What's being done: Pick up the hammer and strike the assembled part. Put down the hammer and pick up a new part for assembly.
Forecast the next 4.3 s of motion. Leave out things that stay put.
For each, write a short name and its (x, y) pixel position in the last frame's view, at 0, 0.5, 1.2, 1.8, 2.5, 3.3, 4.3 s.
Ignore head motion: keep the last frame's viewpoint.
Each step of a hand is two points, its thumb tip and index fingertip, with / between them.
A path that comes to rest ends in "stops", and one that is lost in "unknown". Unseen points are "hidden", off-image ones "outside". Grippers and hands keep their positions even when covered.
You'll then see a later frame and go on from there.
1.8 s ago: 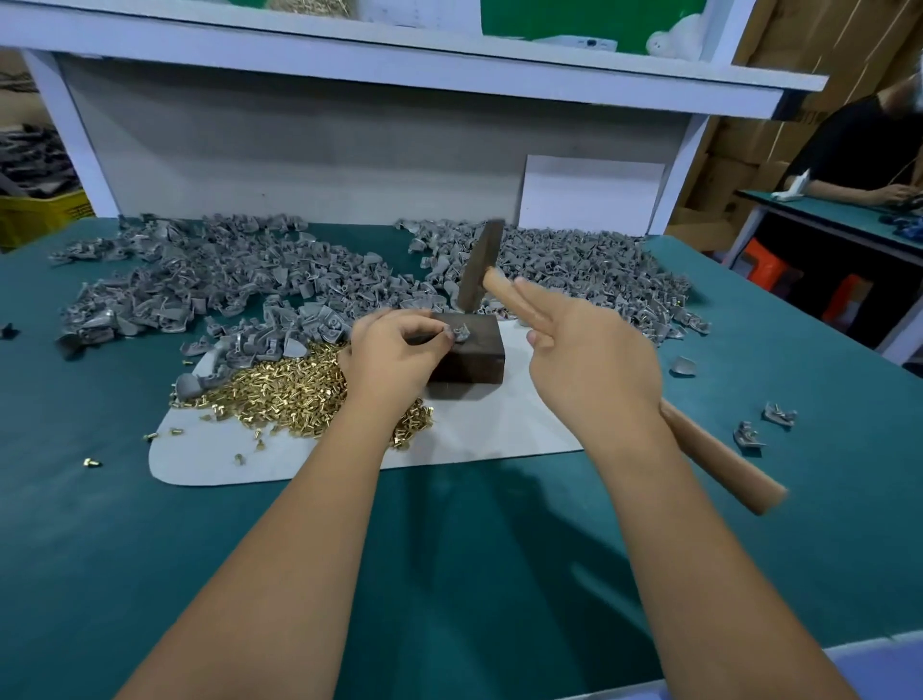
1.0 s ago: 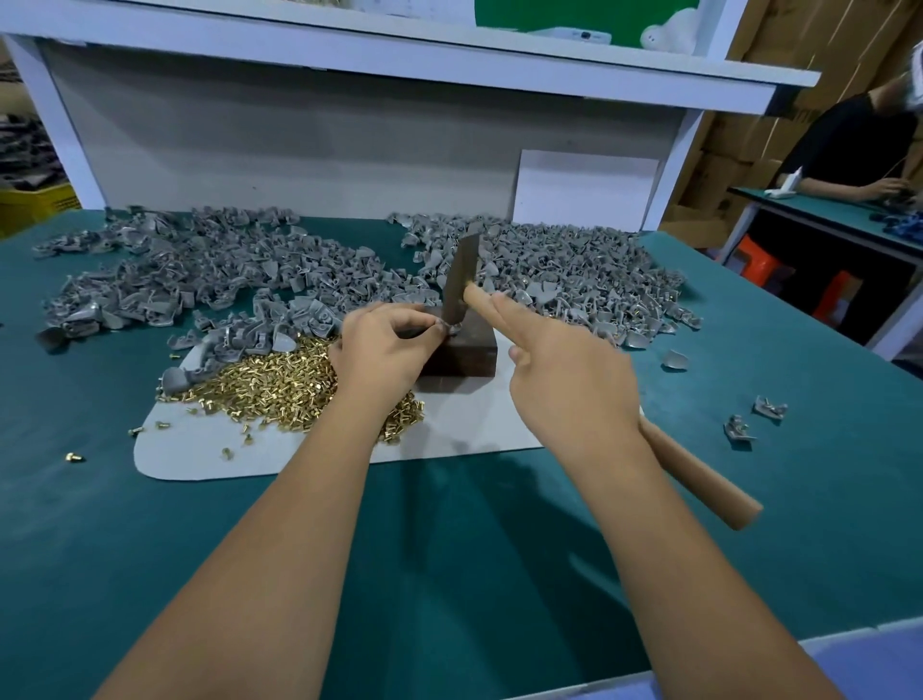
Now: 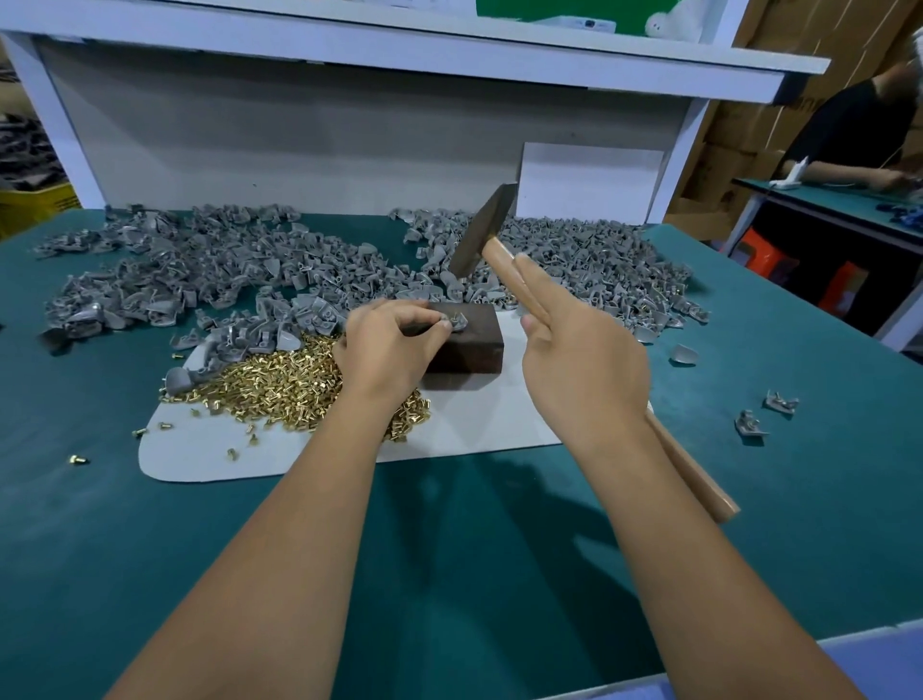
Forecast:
wooden-handled hammer: (588, 342) (587, 345) (590, 385) (592, 416) (594, 405) (597, 331) (579, 357)
right hand: (534, 311)/(521, 245) (559, 309)/(544, 274) (459, 296)/(452, 296) (458, 309)/(453, 315) (538, 314)/(543, 327) (539, 291)/(529, 241) (515, 319)/(491, 262)

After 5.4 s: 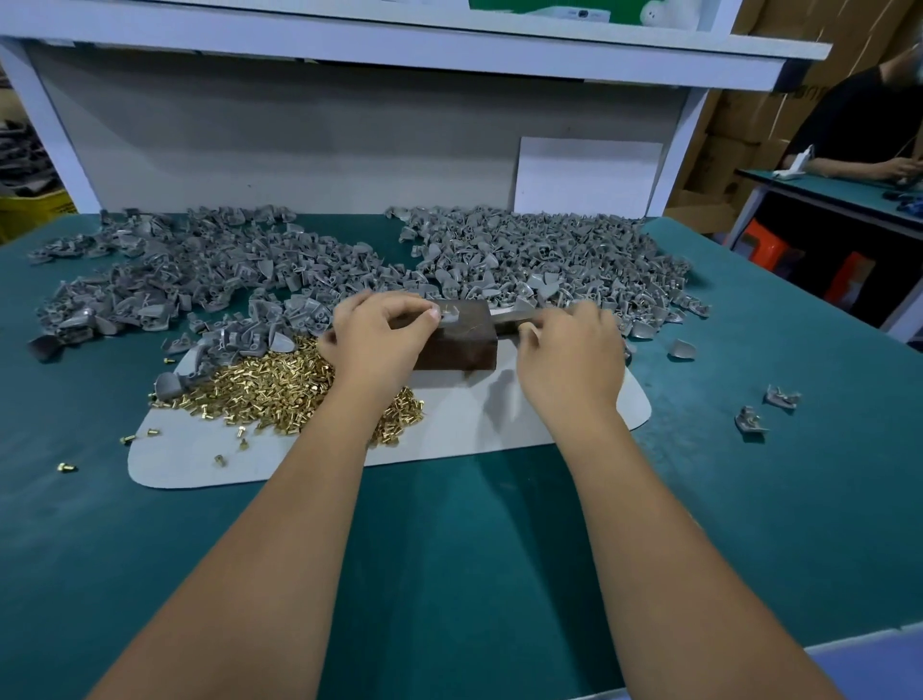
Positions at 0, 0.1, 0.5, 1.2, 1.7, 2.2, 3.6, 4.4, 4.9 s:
small grey plastic clip: (447, 313) (459, 306) (475, 300) hidden hidden hidden hidden hidden hidden
small grey plastic clip: hidden hidden hidden hidden hidden (352, 301) (441, 324) stops
left hand: (437, 304)/(441, 309) (447, 298)/(450, 294) (459, 298)/(467, 283) (314, 340)/(309, 321) (309, 341)/(318, 324) (347, 291)/(356, 283) (428, 319)/(435, 309) (432, 321)/(435, 320) (433, 324)/(437, 320)
right hand: (531, 318)/(542, 318) (495, 312)/(497, 290) (486, 304)/(478, 291) (365, 376)/(359, 367) (350, 398)/(352, 395) (360, 403)/(352, 408) (447, 314)/(440, 304) (443, 316)/(438, 312) (445, 313)/(440, 319)

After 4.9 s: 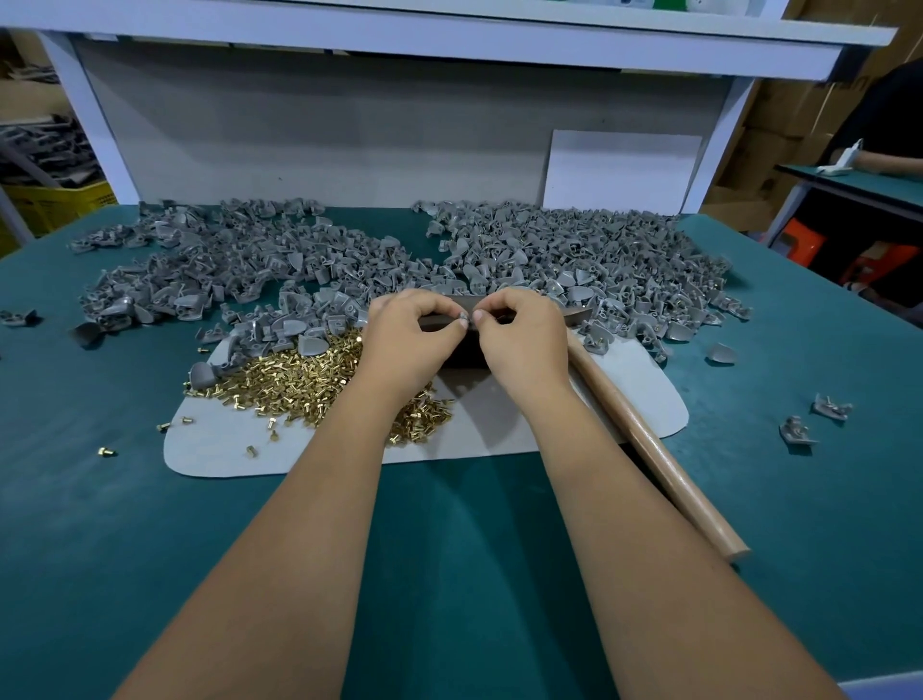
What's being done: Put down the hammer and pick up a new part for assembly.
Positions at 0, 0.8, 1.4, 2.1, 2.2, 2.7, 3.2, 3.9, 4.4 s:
right hand: (476, 309)/(471, 315) (480, 310)/(474, 316) (505, 292)/(483, 291) (474, 306)/(466, 313) (474, 304)/(467, 312) (476, 305)/(469, 315) (475, 308)/(469, 318) (476, 305)/(467, 315) (504, 289)/(480, 301)

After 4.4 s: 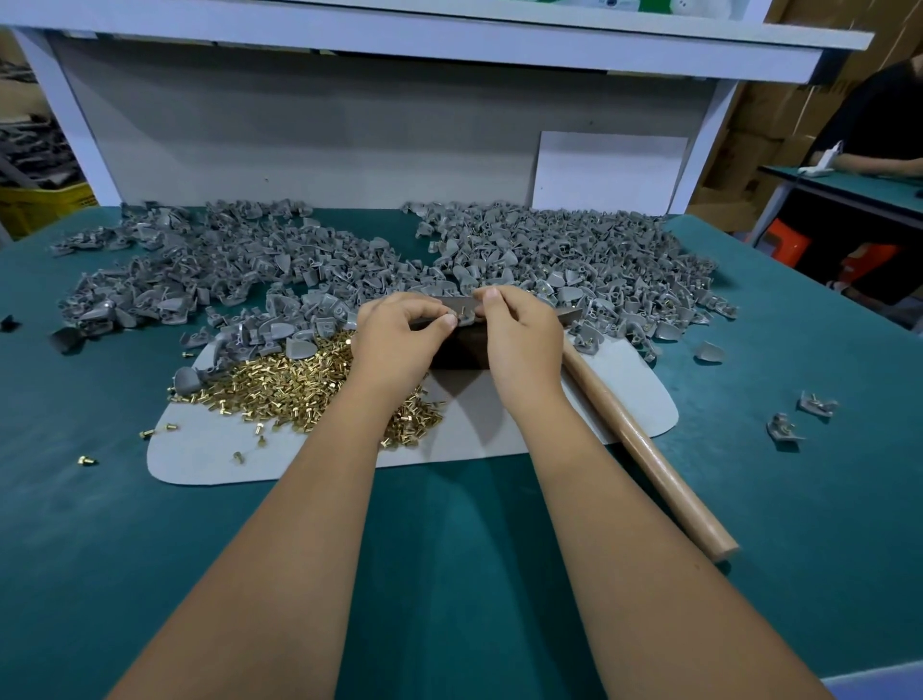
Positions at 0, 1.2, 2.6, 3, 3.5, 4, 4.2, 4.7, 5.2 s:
right hand: (494, 290)/(470, 302) (467, 308)/(462, 315) (468, 310)/(459, 314) (473, 314)/(462, 317) (496, 293)/(466, 301) (496, 288)/(467, 301) (478, 292)/(461, 305) (468, 306)/(459, 316) (466, 310)/(459, 315)

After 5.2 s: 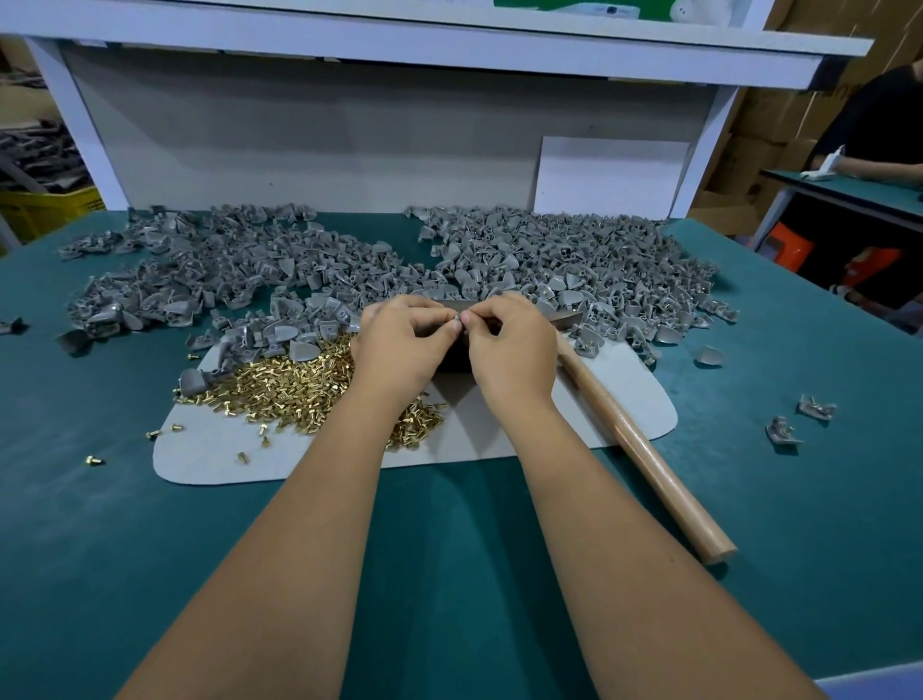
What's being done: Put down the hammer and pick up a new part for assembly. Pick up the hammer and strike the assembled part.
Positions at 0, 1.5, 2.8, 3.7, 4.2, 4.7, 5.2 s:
wooden-handled hammer: (613, 416) (613, 344) (614, 364) (610, 353) (619, 357) (625, 372) (619, 407)
small grey plastic clip: (463, 325) (468, 321) (466, 322) (468, 320) (468, 318) (466, 310) (473, 302)
left hand: (454, 316)/(458, 311) (452, 316)/(455, 317) (452, 315)/(455, 314) (454, 314)/(457, 315) (453, 314)/(458, 314) (451, 305)/(461, 311) (461, 297)/(467, 288)
right hand: (467, 313)/(460, 318) (550, 313)/(531, 259) (548, 320)/(525, 260) (548, 312)/(533, 251) (550, 314)/(531, 259) (588, 335)/(587, 315) (559, 318)/(561, 326)

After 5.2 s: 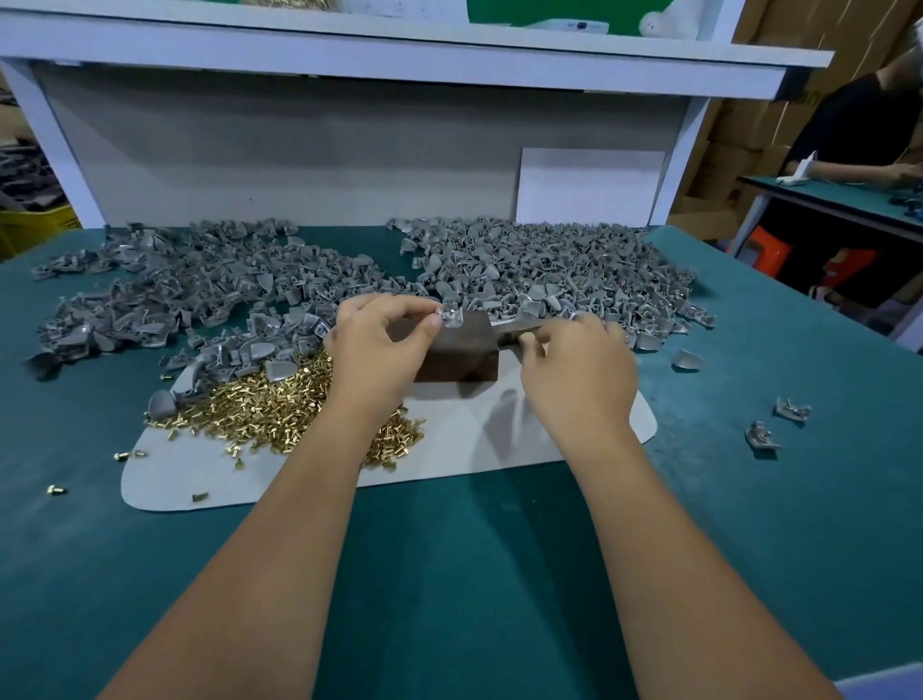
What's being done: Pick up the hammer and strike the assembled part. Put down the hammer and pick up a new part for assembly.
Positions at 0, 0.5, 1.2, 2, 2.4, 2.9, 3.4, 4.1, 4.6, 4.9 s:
small grey plastic clip: (450, 316) (507, 323) hidden hidden hidden hidden hidden hidden hidden hidden
small grey plastic clip: hidden hidden hidden (337, 336) (359, 328) (389, 325) (399, 327) (424, 332) stops
left hand: (438, 312)/(444, 302) (440, 312)/(451, 294) (271, 308)/(277, 282) (301, 353)/(333, 323) (327, 334)/(359, 314) (381, 325)/(392, 308) (379, 322)/(392, 310) (407, 329)/(421, 319) (410, 329)/(420, 327) (416, 330)/(423, 327)
right hand: (537, 330)/(540, 337) (514, 326)/(512, 308) (396, 354)/(378, 336) (361, 413)/(343, 413) (359, 394)/(358, 392) (375, 414)/(357, 420) (425, 352)/(412, 333) (449, 298)/(447, 295) (426, 318)/(424, 316) (423, 321)/(421, 318)

